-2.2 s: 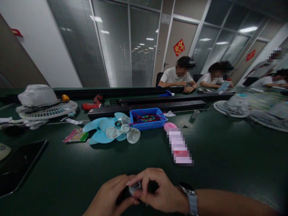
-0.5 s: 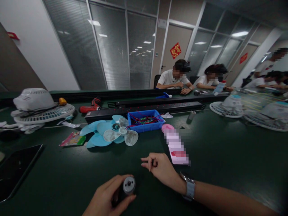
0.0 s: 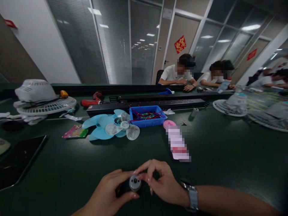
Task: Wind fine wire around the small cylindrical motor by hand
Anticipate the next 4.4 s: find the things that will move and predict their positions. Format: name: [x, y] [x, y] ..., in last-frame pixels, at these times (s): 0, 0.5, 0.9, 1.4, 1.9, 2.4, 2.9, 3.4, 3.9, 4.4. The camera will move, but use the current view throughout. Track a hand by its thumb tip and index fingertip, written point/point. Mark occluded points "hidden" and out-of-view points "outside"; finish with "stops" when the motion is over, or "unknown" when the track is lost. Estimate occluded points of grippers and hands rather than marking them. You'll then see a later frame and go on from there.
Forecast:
left hand: [137, 194]/[140, 180] [137, 194]/[140, 179] [137, 193]/[141, 180] [136, 193]/[139, 180] [135, 192]/[140, 178] [135, 193]/[140, 177] [135, 192]/[140, 174] [135, 191]/[140, 178] [134, 192]/[140, 174] [133, 192]/[140, 175]
right hand: [141, 178]/[150, 185] [139, 180]/[147, 187] [134, 186]/[148, 188] [135, 189]/[149, 190] [135, 187]/[145, 188] [135, 186]/[144, 187] [129, 190]/[145, 183] [135, 189]/[141, 188] [130, 186]/[146, 184] [135, 189]/[143, 186]

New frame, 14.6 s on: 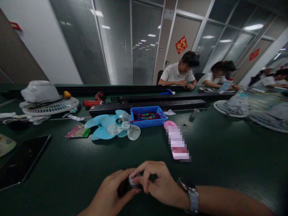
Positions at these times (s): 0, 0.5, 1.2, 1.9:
right hand: [135, 182]/[146, 193] [135, 183]/[144, 193] [127, 186]/[143, 186] [133, 183]/[141, 181]

